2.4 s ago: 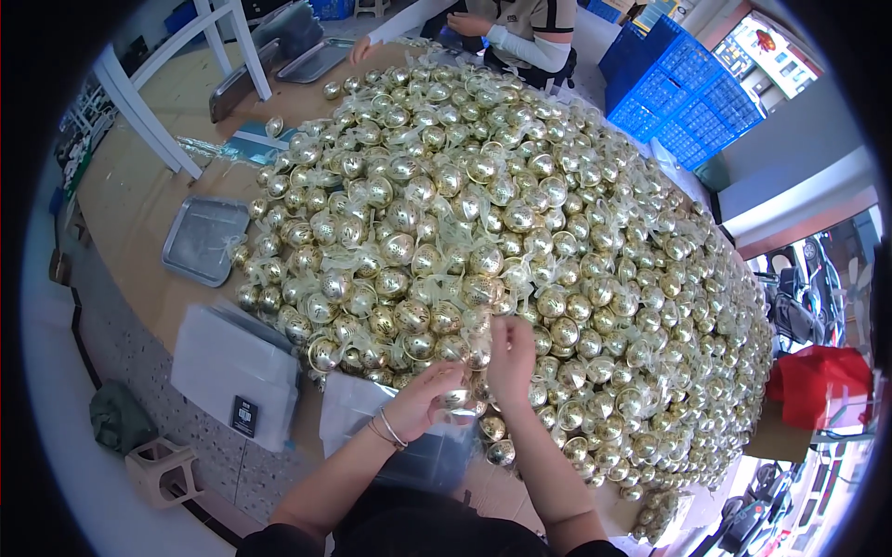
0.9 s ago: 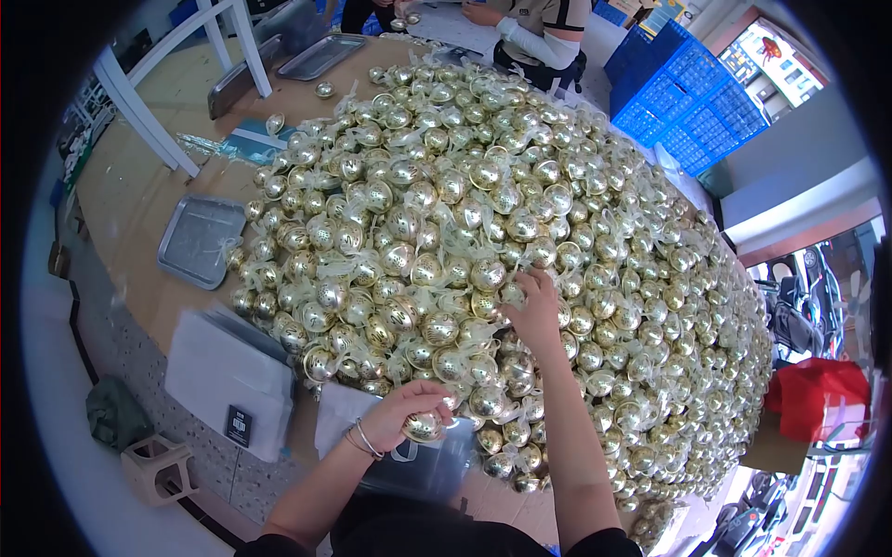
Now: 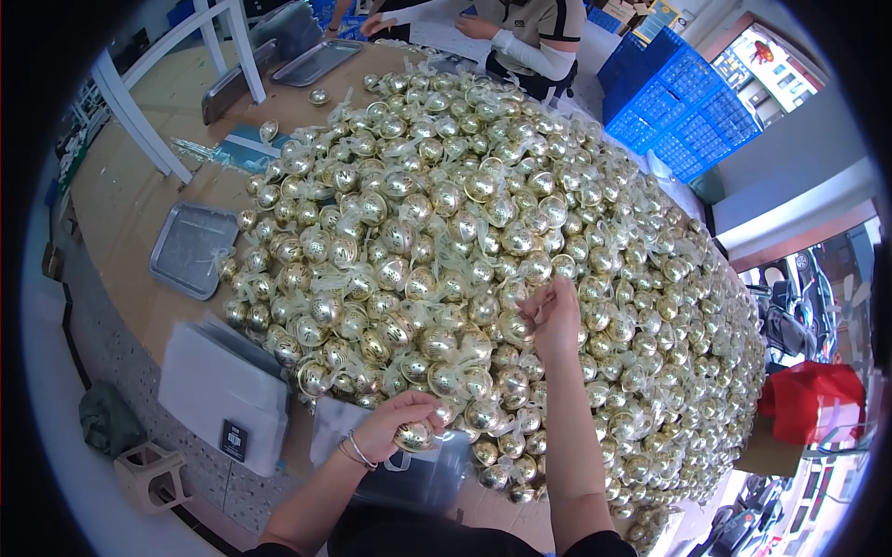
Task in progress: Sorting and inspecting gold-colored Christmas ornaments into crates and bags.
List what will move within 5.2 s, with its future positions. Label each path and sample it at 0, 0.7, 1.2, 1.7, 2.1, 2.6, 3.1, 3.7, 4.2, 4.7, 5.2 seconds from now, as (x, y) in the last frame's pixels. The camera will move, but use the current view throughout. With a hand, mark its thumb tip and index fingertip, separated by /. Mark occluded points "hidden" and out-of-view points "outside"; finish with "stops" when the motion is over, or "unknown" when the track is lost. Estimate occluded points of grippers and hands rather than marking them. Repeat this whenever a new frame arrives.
gold ball ornament: (413, 436) (434, 438) (420, 433) (430, 445) (426, 444) (422, 435) (404, 436) (421, 472) outside hidden hidden
bunch of ringed gold ornaments: hidden hidden hidden hidden (522, 241) (520, 239) (515, 237) (609, 377) outside hidden hidden
left hand: (424, 408)/(436, 406) (446, 406)/(459, 405) (429, 402)/(443, 400) (442, 416)/(456, 415) (437, 415)/(451, 414) (429, 404)/(442, 403) (412, 406)/(425, 403) (435, 441)/(449, 443) outside unknown
right hand: (548, 277)/(541, 280) (522, 279)/(517, 271) (505, 250)/(514, 256) (586, 265)/(584, 271) (498, 266)/(505, 262) (495, 260)/(504, 262) (499, 269)/(493, 258) (655, 368)/(647, 362) outside outside (492, 484)/(497, 472)

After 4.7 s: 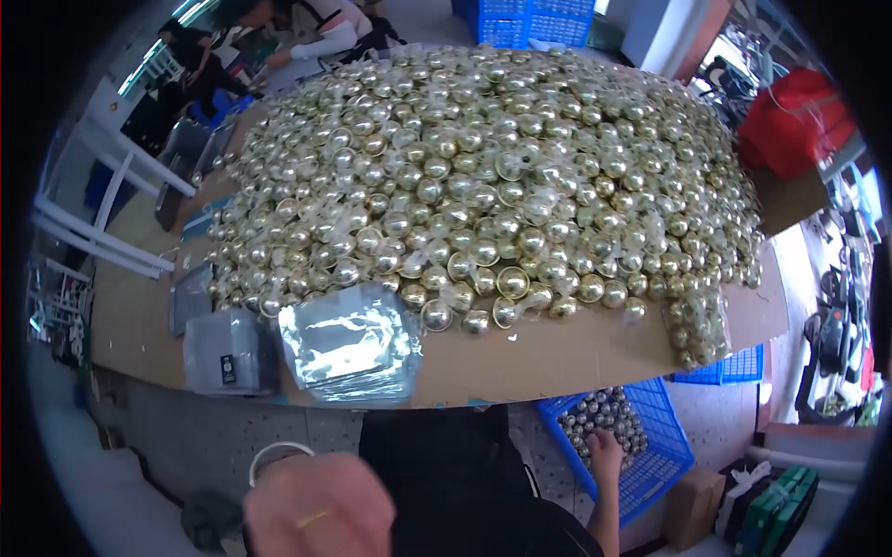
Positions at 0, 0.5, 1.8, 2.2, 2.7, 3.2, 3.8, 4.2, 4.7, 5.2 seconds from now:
gold ball ornament: hidden hidden (380, 239) (429, 225) (612, 416) hidden hidden hidden hidden hidden
gold ball ornament: hidden hidden hidden hidden hidden hidden (422, 263) (446, 266) hidden hidden
left hand: outside outside/(110, 539) (351, 286)/(352, 282) (346, 292)/(357, 291) (326, 309)/(339, 308) (330, 317)/(340, 314) (312, 320)/(323, 316) (310, 320)/(319, 317) (311, 320)/(320, 317) (338, 329)/(347, 324)
right hand: (593, 436)/(596, 431) (418, 317)/(422, 307) (381, 255)/(392, 223) (422, 185)/(425, 194) (633, 395)/(609, 389) (404, 283)/(424, 260) (407, 275)/(425, 246) (437, 256)/(445, 245) (411, 246)/(422, 242) (425, 243)/(439, 244)

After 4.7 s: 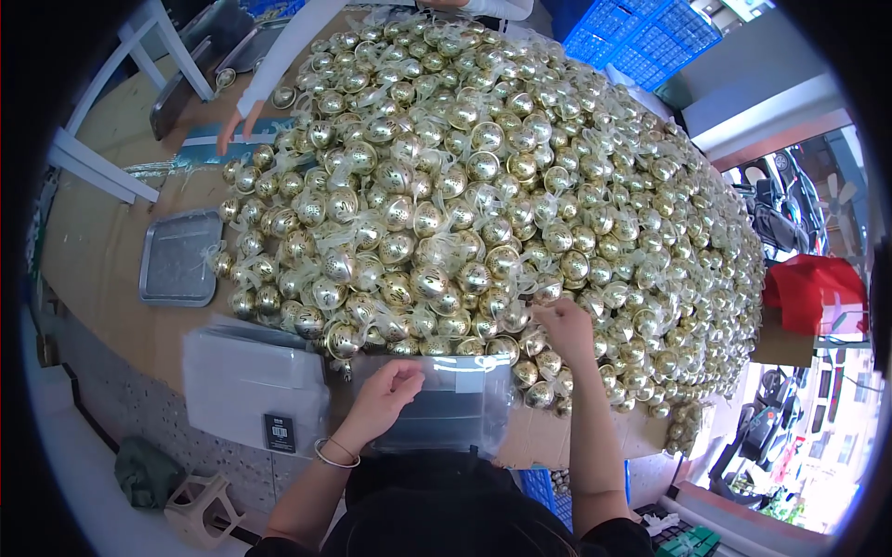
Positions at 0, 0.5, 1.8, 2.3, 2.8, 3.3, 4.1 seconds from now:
bunch of ringed gold ornaments: hidden hidden (546, 326) (633, 481) hidden hidden hidden
left hand: (420, 381)/(421, 371) (453, 398)/(454, 386) (470, 417)/(469, 402) (489, 349)/(484, 339) (480, 392)/(471, 365) (448, 416)/(415, 383) (437, 337)/(431, 326)
right hand: (541, 317)/(548, 313) (578, 340)/(579, 336) (567, 328)/(566, 323) (645, 476)/(642, 479) (560, 385)/(569, 367) (524, 331)/(519, 313) (549, 321)/(529, 318)

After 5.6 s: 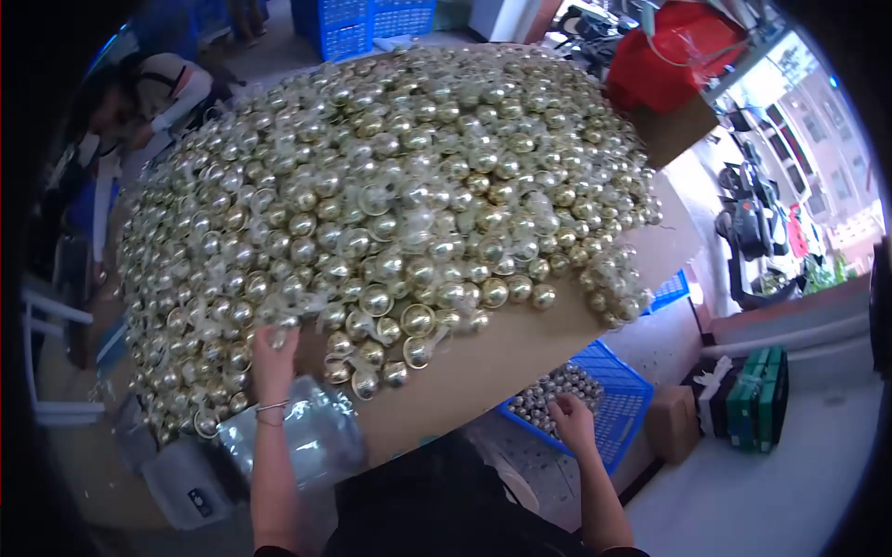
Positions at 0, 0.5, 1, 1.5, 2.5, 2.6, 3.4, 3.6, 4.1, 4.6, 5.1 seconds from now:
gold ball ornament: (277, 338) (506, 400) hidden hidden hidden hidden hidden hidden hidden hidden hidden
ringed gold ornament with ribbon: hidden hidden hidden hidden (259, 349) (259, 349) (265, 329) (300, 306) hidden hidden hidden
left hand: (295, 332)/(287, 329) (429, 421)/(440, 417) (296, 436)/(298, 424) (263, 428)/(266, 416) (258, 409)/(258, 397) (255, 410)/(256, 399) (245, 409)/(248, 400) (249, 401)/(248, 391) (253, 402)/(253, 392) (235, 411)/(234, 402) (230, 391)/(227, 379)
right hand: (551, 409)/(560, 399) (490, 414)/(499, 385) (360, 362)/(362, 348) (280, 376)/(282, 344) (255, 329)/(264, 323) (258, 325)/(267, 325) (272, 311)/(284, 302) (301, 288)/(311, 294) (232, 312)/(244, 309) (227, 289)/(236, 286) (228, 284)/(235, 276)

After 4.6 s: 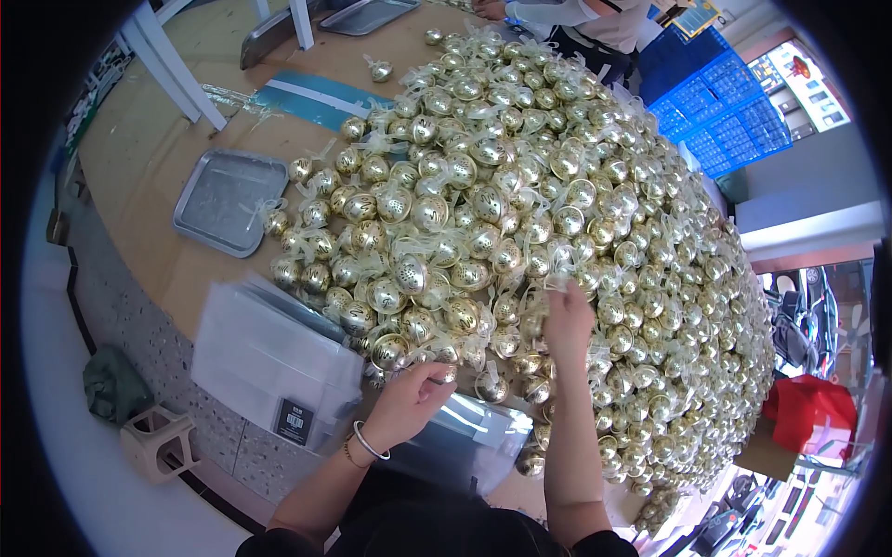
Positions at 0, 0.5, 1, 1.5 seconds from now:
left hand: (451, 391)/(446, 372) (483, 386)/(481, 362) (485, 381)/(481, 361) (477, 379)/(476, 360)
right hand: (553, 286)/(553, 287) (534, 262)/(541, 260) (528, 236)/(547, 250) (568, 195)/(581, 207)

